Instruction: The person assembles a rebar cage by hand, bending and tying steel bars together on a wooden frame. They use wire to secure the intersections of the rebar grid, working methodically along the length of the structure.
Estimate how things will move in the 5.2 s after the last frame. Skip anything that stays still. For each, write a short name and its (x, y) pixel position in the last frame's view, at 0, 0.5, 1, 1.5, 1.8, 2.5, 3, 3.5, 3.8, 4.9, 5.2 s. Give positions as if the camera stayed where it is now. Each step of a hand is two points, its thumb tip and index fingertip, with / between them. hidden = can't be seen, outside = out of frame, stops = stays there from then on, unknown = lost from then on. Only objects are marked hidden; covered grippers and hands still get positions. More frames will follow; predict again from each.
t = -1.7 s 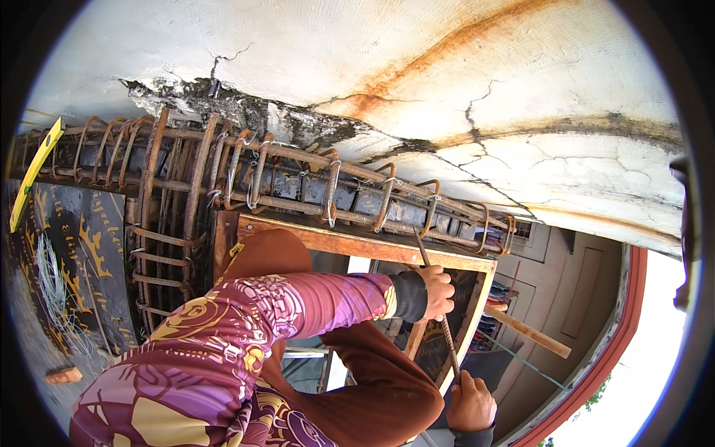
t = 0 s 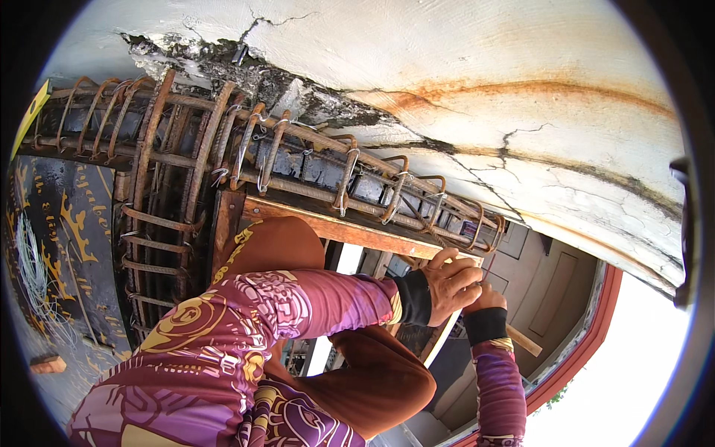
hooked rebar bending tool: (433, 235) (436, 236) (422, 249) (448, 256) (434, 249) (441, 241) (445, 264) (362, 293) (207, 288) (412, 272) (419, 263)
left hand: (462, 304)/(479, 293) (453, 297)/(466, 288) (434, 326)/(435, 323) (436, 320)/(442, 315) (440, 324)/(446, 317) (449, 314)/(454, 308) (448, 289)/(454, 285) (373, 186)/(415, 214) (139, 140)/(178, 163) (334, 249)/(329, 232) (336, 250)/(330, 235)
right hand: (468, 296)/(472, 288) (464, 298)/(466, 286) (445, 305)/(447, 287) (466, 296)/(469, 286) (460, 291)/(461, 277) (467, 288)/(471, 280) (476, 316)/(474, 310) (365, 398)/(378, 363) (288, 353)/(295, 320) (392, 339)/(393, 332) (408, 331)/(407, 330)

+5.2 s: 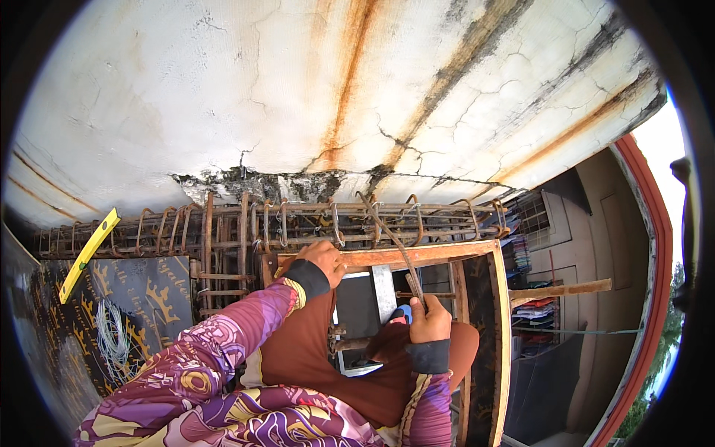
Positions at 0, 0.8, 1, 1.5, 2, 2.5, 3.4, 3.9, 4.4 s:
hooked rebar bending tool: (398, 244) (471, 249) (473, 249) (471, 255) (435, 233) (439, 232) (449, 241) (442, 235) (446, 233)
left hand: (346, 268)/(340, 262) (349, 267)/(343, 261) (351, 267)/(345, 261) (351, 270)/(344, 261) (356, 269)/(349, 260) (356, 267)/(349, 259) (359, 253)/(354, 248) (359, 239)/(354, 235) (355, 240)/(351, 238)
right hand: (420, 300)/(424, 303) (482, 288)/(484, 287) (480, 284)/(483, 284) (490, 288)/(497, 290) (451, 247)/(462, 245) (454, 234)/(461, 234) (479, 282)/(490, 294) (445, 265)/(440, 276) (443, 267)/(439, 277)

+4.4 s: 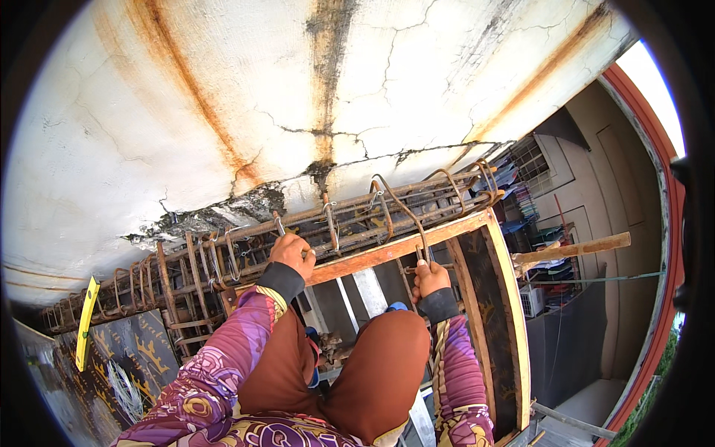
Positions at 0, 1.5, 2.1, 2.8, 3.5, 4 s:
hooked rebar bending tool: (417, 220) (533, 224) (472, 221) (444, 216) stops
left hand: (310, 253)/(306, 251) (311, 255)/(302, 253) (314, 255)/(308, 256) (309, 238)/(305, 233) (376, 253)/(372, 249) (380, 263)/(377, 259)
right hand: (421, 261)/(418, 274) (505, 263)/(494, 274) (482, 240)/(490, 241) (446, 230)/(452, 236) (438, 226)/(450, 236) (444, 230)/(451, 236)

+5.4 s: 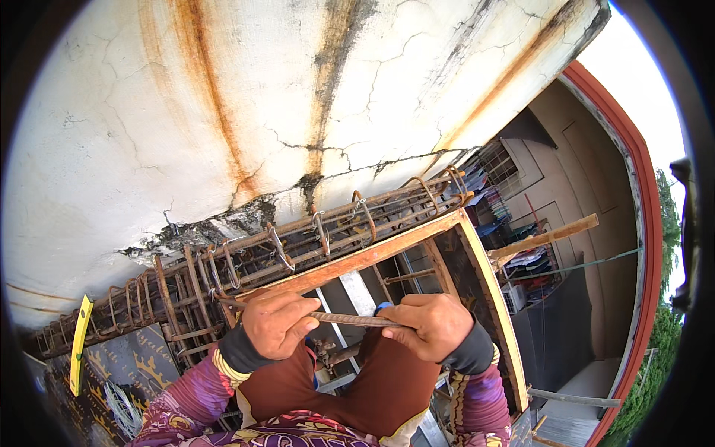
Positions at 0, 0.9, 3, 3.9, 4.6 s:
hooked rebar bending tool: (332, 317) (170, 375) hidden hidden hidden
left hand: (306, 323)/(304, 304) (186, 405)/(181, 402) outside (398, 212)/(392, 203) (396, 204)/(386, 206)
right hand: (381, 331)/(377, 317) (303, 283)/(313, 273) (476, 278)/(487, 283) (457, 260)/(472, 255) (455, 261)/(470, 255)

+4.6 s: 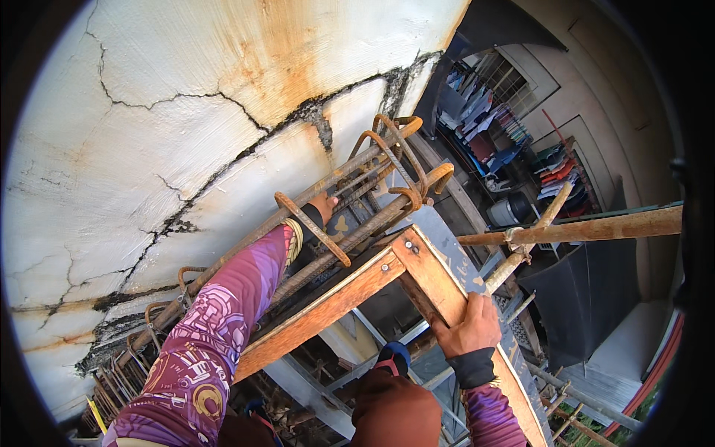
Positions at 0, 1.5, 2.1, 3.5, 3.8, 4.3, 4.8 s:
long rebar with hooked end: (355, 182) (351, 197) (348, 186) (351, 189) (351, 185) stops
left hand: (338, 197)/(325, 203) (329, 203)/(324, 210) (337, 197)/(319, 211) (347, 206)/(332, 208) (357, 191)/(332, 209) (356, 170)/(340, 190) (356, 177)/(337, 191)
right hand: (437, 317)/(468, 299) (394, 152)/(388, 157) (389, 163)/(385, 153) (387, 151)/(386, 155) (388, 140)/(386, 154) (398, 149)/(388, 155) (383, 166)/(384, 160)

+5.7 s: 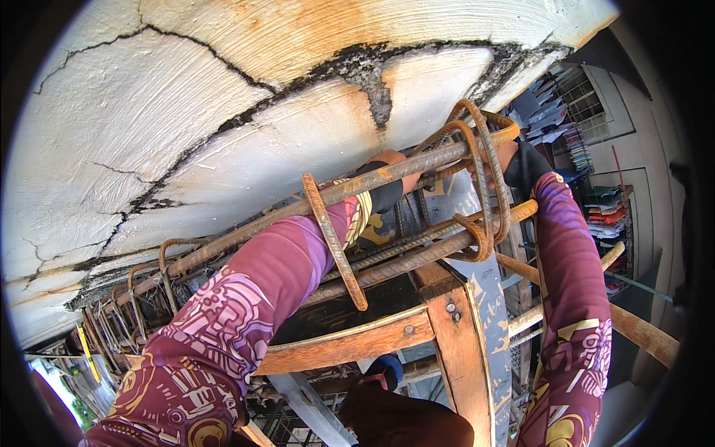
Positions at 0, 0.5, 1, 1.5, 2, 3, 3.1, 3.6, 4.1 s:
long rebar with hooked end: (427, 179) (419, 180) (415, 180) (422, 179) (430, 180) (412, 184) (409, 181) hidden hidden
left hand: (417, 161)/(408, 175) (427, 167)/(403, 177) (422, 165)/(385, 183) (414, 159)/(395, 180) (415, 186)/(404, 174) (385, 209)/(369, 187) (378, 205)/(362, 184) unknown
right hand: (467, 163)/(457, 159) (453, 150)/(452, 150) (453, 156)/(453, 163) (459, 157)/(456, 162) (510, 187)/(509, 188) (450, 345)/(484, 322) (447, 344)/(483, 324) (448, 346)/(487, 321) (449, 343)/(490, 314)

